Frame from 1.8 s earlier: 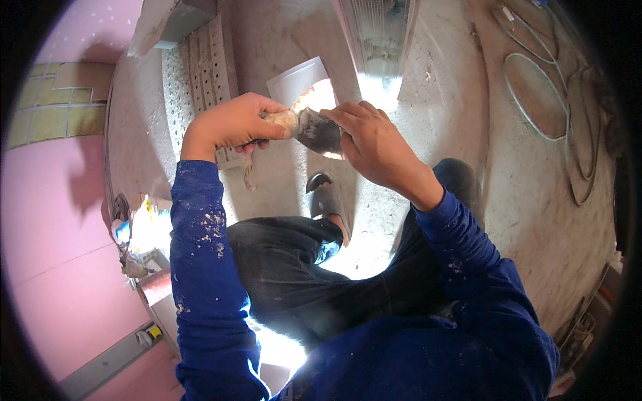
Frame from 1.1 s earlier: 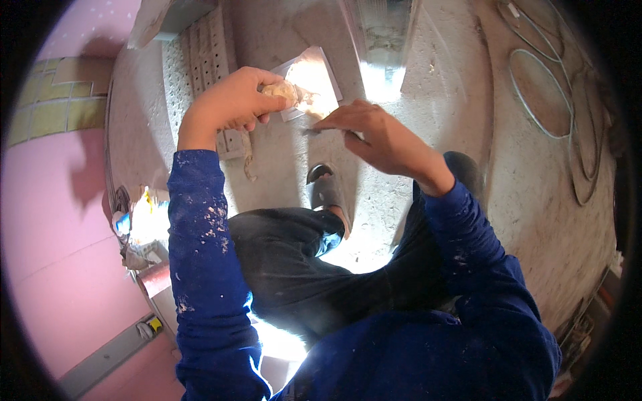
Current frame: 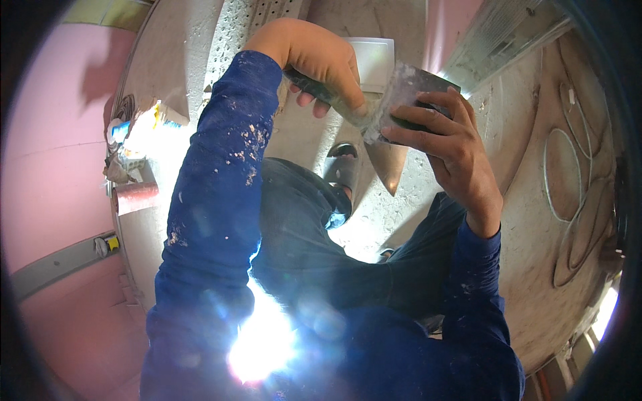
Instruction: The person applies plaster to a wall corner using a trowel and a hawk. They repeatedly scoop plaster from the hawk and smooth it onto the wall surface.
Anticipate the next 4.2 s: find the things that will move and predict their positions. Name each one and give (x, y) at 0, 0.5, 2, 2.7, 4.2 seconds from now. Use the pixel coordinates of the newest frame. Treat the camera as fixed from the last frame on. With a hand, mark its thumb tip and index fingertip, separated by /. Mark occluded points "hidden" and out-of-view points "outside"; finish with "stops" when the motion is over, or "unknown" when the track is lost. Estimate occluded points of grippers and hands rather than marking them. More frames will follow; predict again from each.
wide putty knife with handle: (361, 116) (358, 120) (343, 65) (329, 8) (290, 33)
rectangular metal scraper with black grip: (411, 105) (405, 120) (408, 102) (412, 142) (437, 118)
left hand: (354, 112)/(337, 109) (347, 108)/(328, 107) (320, 68)/(321, 65) (321, 11)/(309, 15) (345, 8)/(322, 18)
right hand: (419, 136)/(392, 129) (422, 145)/(392, 143) (428, 129)/(403, 90) (429, 127)/(422, 122) (442, 122)/(436, 114)

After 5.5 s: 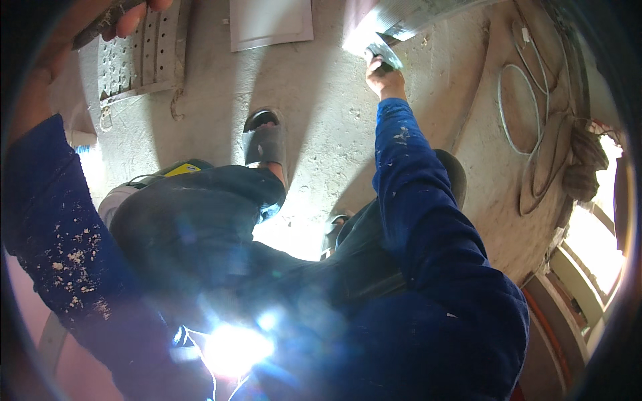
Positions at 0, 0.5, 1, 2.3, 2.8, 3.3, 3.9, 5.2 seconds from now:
wide putty knife with handle: (115, 15) (131, 10) (137, 21) (171, 30) (270, 54) (261, 8) (253, 2) (252, 19)
rectangular metal scraper with black grip: (383, 54) (376, 52) (379, 60) (290, 46) (366, 49) (343, 104) (371, 68) (377, 64)
left hand: outside outside outside (166, 44)/(163, 47) (269, 78)/(258, 46) (265, 24)/(245, 17) outside/(249, 13) (270, 10)/(260, 22)
right hand: (388, 57)/(378, 49) (380, 59)/(373, 52) (378, 65)/(368, 57) (322, 59)/(286, 35) (368, 80)/(334, 56) (361, 108)/(339, 91) (375, 67)/(363, 62) (382, 66)/(370, 59)

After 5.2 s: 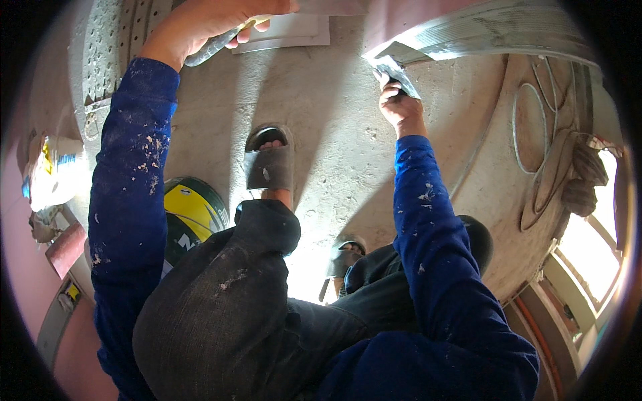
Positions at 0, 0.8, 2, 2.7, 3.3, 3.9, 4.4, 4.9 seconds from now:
wide putty knife with handle: (266, 16) (271, 21) (268, 34) (264, 33) (267, 33) (267, 33) (265, 35) (272, 34)
rectangular metal scraper with black grip: (396, 77) (399, 73) (395, 70) (384, 67) (390, 66) (391, 67) (400, 65) (393, 64)
left hand: (291, 7)/(276, 21) (297, 15)/(282, 27) (289, 28)/(270, 45) (286, 27)/(270, 44) (290, 26)/(271, 40) (290, 25)/(269, 42) (289, 26)/(270, 39) (294, 32)/(272, 46)
right hand: (401, 80)/(388, 70) (403, 77)/(395, 68) (396, 74)/(391, 66) (387, 73)/(378, 64) (393, 73)/(384, 63) (392, 74)/(384, 65) (405, 68)/(399, 61) (399, 71)/(392, 64)

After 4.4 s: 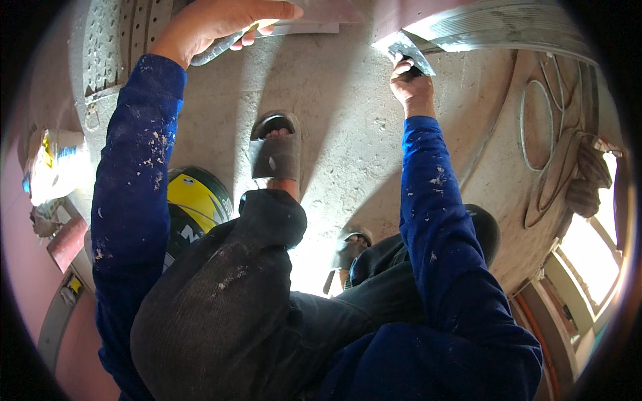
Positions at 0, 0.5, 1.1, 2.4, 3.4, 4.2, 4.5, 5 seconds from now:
rectangular metal scraper with black grip: (410, 55) (403, 55) (336, 80) (351, 31) (350, 34) (348, 33) (353, 35) (353, 36)
right hand: (415, 59)/(409, 51) (409, 62)/(402, 54) (359, 77)/(351, 68) (355, 26)/(353, 29) (345, 27)/(361, 26) (341, 33)/(353, 32) (348, 34)/(358, 36) (355, 31)/(357, 31)

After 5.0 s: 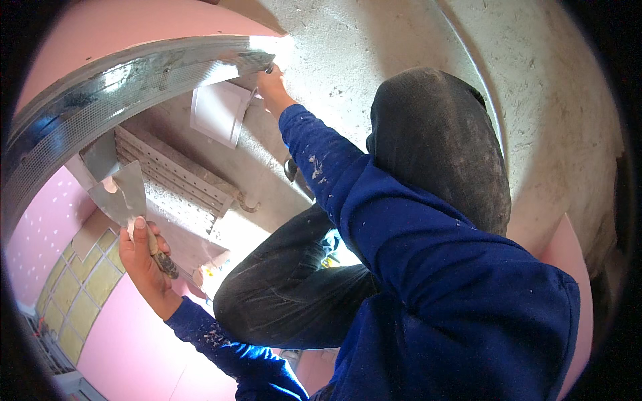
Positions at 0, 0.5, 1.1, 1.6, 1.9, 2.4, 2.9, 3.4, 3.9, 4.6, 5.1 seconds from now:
wide putty knife with handle: (128, 213) (129, 211) (130, 213) (132, 213) (132, 213) (133, 216) (147, 216) (167, 213) (166, 222) (190, 213) (185, 216)
rectangular metal scraper with black grip: (266, 72) (264, 76) (270, 78) (268, 74) (263, 75) (265, 70) (249, 93) (189, 188) (219, 146) (214, 133) (226, 134)
left hand: (136, 218)/(142, 219) (139, 216)/(143, 217) (138, 216)/(144, 216) (140, 217)/(145, 218) (139, 218)/(144, 219) (141, 219)/(145, 219) (156, 218)/(158, 218) (180, 224)/(176, 210) (180, 232)/(174, 225) (203, 228)/(194, 218) (196, 227)/(190, 224)
right hand: (258, 74)/(266, 64) (245, 87)/(246, 85) (262, 83)/(270, 75) (265, 77)/(270, 71) (251, 87)/(258, 75) (257, 74)/(267, 65) (235, 104)/(236, 95) (223, 194)/(157, 190) (245, 143)/(196, 147) (238, 146)/(205, 175) (249, 145)/(216, 169)

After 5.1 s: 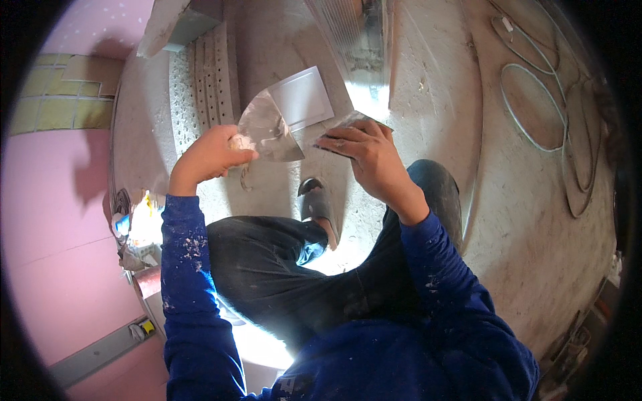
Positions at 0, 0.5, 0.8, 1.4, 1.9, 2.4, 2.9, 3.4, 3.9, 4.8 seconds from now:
wide putty knife with handle: (253, 140) (269, 142) (253, 129) (235, 109) (241, 113) (243, 112) (246, 114) (248, 112) (250, 114) (256, 113)
rectangular metal scraper with black grip: (351, 132) (343, 138) (344, 143) (344, 146) (344, 129) (347, 118) (350, 104) (340, 96) (347, 120) (348, 122)
left hand: (258, 156)/(242, 149) (269, 159)/(253, 148) (260, 146)/(245, 136) (243, 121)/(228, 122) (248, 125)/(235, 128) (252, 123)/(237, 125) (254, 124)/(239, 126) (256, 124)/(240, 127) (257, 126)/(242, 128) (263, 127)/(247, 127)
right hand: (352, 150)/(323, 141) (342, 156)/(312, 144) (345, 161)/(315, 151) (347, 148)/(338, 127) (351, 130)/(356, 121) (350, 115)/(354, 107) (345, 103)/(356, 100) (331, 97)/(349, 96) (352, 117)/(358, 110) (353, 121)/(357, 115)

